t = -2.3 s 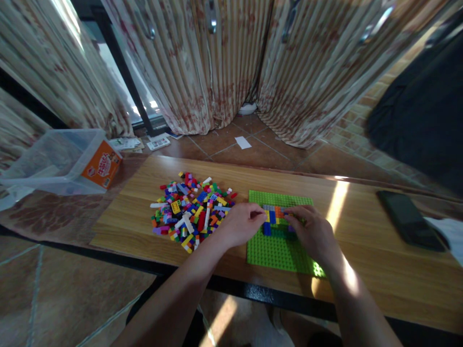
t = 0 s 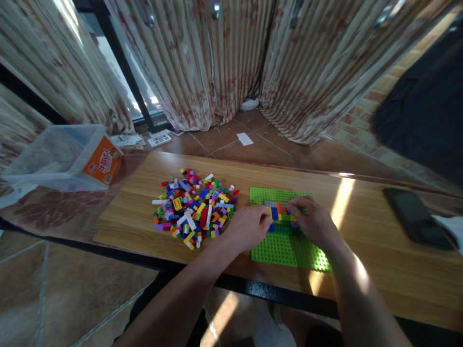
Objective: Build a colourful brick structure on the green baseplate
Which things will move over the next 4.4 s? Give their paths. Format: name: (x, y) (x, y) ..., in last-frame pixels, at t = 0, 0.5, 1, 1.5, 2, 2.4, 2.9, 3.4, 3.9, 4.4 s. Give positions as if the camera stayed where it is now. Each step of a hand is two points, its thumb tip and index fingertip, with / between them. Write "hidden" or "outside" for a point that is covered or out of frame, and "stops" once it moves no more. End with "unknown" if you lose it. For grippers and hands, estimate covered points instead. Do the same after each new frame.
lime green brick: (231, 215) (231, 215) (231, 215) (231, 215) (231, 215) (231, 215) (229, 218) (267, 208) (288, 215) (280, 222)
left hand: (269, 219)/(271, 223) (269, 220)/(272, 224) (268, 221)/(271, 224) (263, 207)/(266, 209) (225, 173)/(229, 178) (221, 174)/(226, 175) (224, 181)/(229, 182) (265, 211)/(269, 211) (267, 205)/(271, 205) (267, 214)/(270, 213)
right hand: (287, 205)/(285, 210) (290, 209)/(288, 207) (289, 210)/(288, 207) (289, 209)/(288, 203) (270, 212)/(268, 209) (239, 224)/(237, 217) (232, 222)/(230, 219) (267, 214)/(268, 207) (293, 218)/(291, 215) (282, 224)/(276, 222)

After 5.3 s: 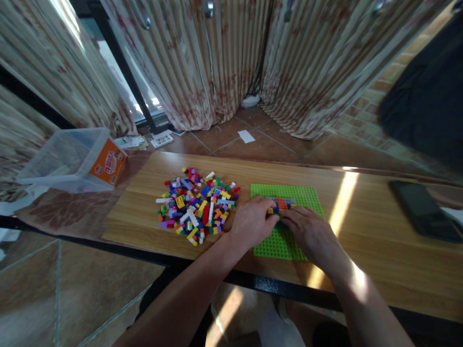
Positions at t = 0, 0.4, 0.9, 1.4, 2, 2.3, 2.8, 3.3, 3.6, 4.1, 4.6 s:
lime green brick: (283, 216) (284, 216) (286, 216) (285, 215) (286, 215) (293, 214) (288, 213) (287, 213) (283, 212) (278, 213) (278, 213)
left hand: (276, 217)/(276, 211) (270, 218)/(274, 214) (270, 218)/(273, 212) (276, 222)/(279, 219) (277, 215)/(278, 212) (279, 213)/(279, 206) (280, 210)/(280, 212) (280, 212)/(282, 211) (270, 207)/(279, 203) stops
right hand: (284, 218)/(276, 217) (291, 219)/(285, 217) (291, 219)/(286, 219) (292, 219)/(286, 218) (293, 219)/(285, 217) (302, 213)/(294, 211) (295, 215)/(287, 215) (294, 214)/(287, 212) (289, 214)/(282, 213) (284, 215)/(275, 213) (284, 214)/(276, 209)

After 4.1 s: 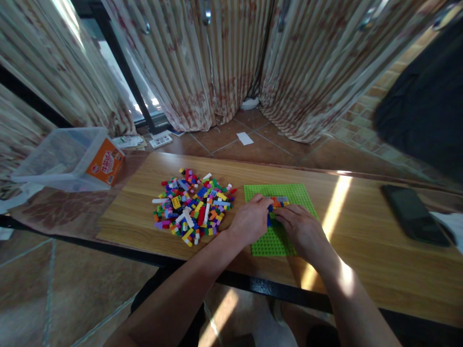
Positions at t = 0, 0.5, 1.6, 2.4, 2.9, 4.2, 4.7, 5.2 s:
left hand: (265, 210)/(274, 205) (266, 211)/(275, 206) (276, 233)/(274, 215) (276, 231)/(273, 216) (277, 232)/(273, 215) (268, 226)/(271, 204) (254, 210)/(259, 189) (172, 164)/(170, 155)
right hand: (278, 217)/(270, 215) (279, 217)/(271, 212) (286, 218)/(276, 218) (280, 209)/(279, 209) (279, 208)/(278, 208) (303, 208)/(301, 204) (299, 205)/(296, 205) (227, 225)/(223, 222)

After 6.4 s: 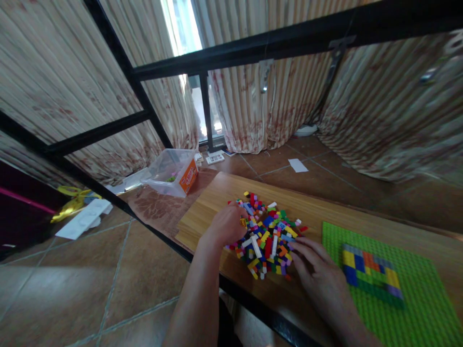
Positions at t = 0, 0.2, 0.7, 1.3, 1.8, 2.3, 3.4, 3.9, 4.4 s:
blue brick: hidden hidden (288, 227) (304, 237) (300, 238) (301, 239) (315, 242) (299, 250) (298, 249)
yellow brick: hidden hidden hidden (296, 236) (292, 235) hidden (302, 244) hidden hidden
left hand: (243, 229)/(249, 223) (247, 225)/(249, 220) (289, 227)/(290, 221) (300, 243)/(314, 236) (298, 242)/(310, 235) (298, 240)/(314, 240) (305, 238)/(314, 242) (276, 230)/(281, 227) (266, 223)/(271, 219)
right hand: (294, 254)/(288, 246) (297, 254)/(291, 246) (297, 253)/(297, 237) (312, 248)/(306, 242) (309, 245)/(305, 243) (301, 251)/(301, 239) (315, 247)/(308, 240) (301, 255)/(294, 245) (303, 252)/(298, 244)

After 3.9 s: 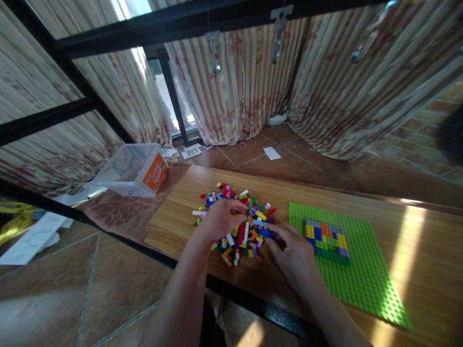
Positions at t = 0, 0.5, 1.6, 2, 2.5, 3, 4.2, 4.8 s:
left hand: (245, 218)/(250, 214) (236, 212)/(241, 207) (248, 209)/(252, 211) (271, 225)/(275, 226) (273, 229)/(271, 232) (254, 225)/(258, 224) (206, 219)/(211, 211) (217, 207)/(219, 202)
right hand: (269, 237)/(263, 229) (270, 234)/(267, 227) (258, 237)/(258, 228) (267, 233)/(266, 217) (270, 235)/(266, 227) (260, 235)/(257, 228) (263, 239)/(263, 233) (264, 236)/(261, 232)

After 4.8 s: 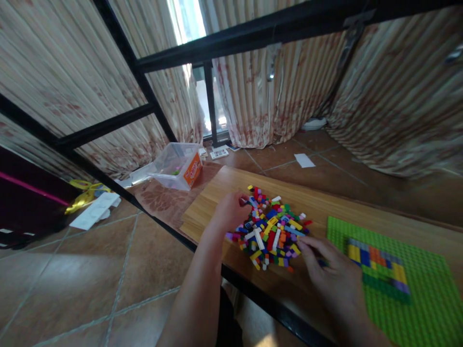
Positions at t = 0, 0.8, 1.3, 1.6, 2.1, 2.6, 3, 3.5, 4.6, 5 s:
small orange brick: hidden hidden hidden hidden hidden hidden hidden (299, 233) (310, 236) (307, 237)
small green and white brick: hidden hidden hidden hidden hidden hidden hidden hidden (302, 237) (294, 229)
left hand: (249, 208)/(251, 203) (305, 238)/(307, 242) (304, 238)/(302, 239) (283, 227)/(283, 226) (239, 206)/(244, 204) (243, 212)/(250, 207) (262, 217)/(267, 213) (298, 245)/(297, 237) (307, 247)/(309, 245) (295, 236)/(300, 233)
right hand: (300, 245)/(296, 241) (298, 245)/(295, 233) (301, 244)/(299, 235) (292, 243)/(289, 233) (294, 241)/(291, 231) (295, 243)/(289, 236) (298, 240)/(293, 231) (297, 241)/(295, 229) (310, 241)/(308, 234) (313, 240)/(308, 232)

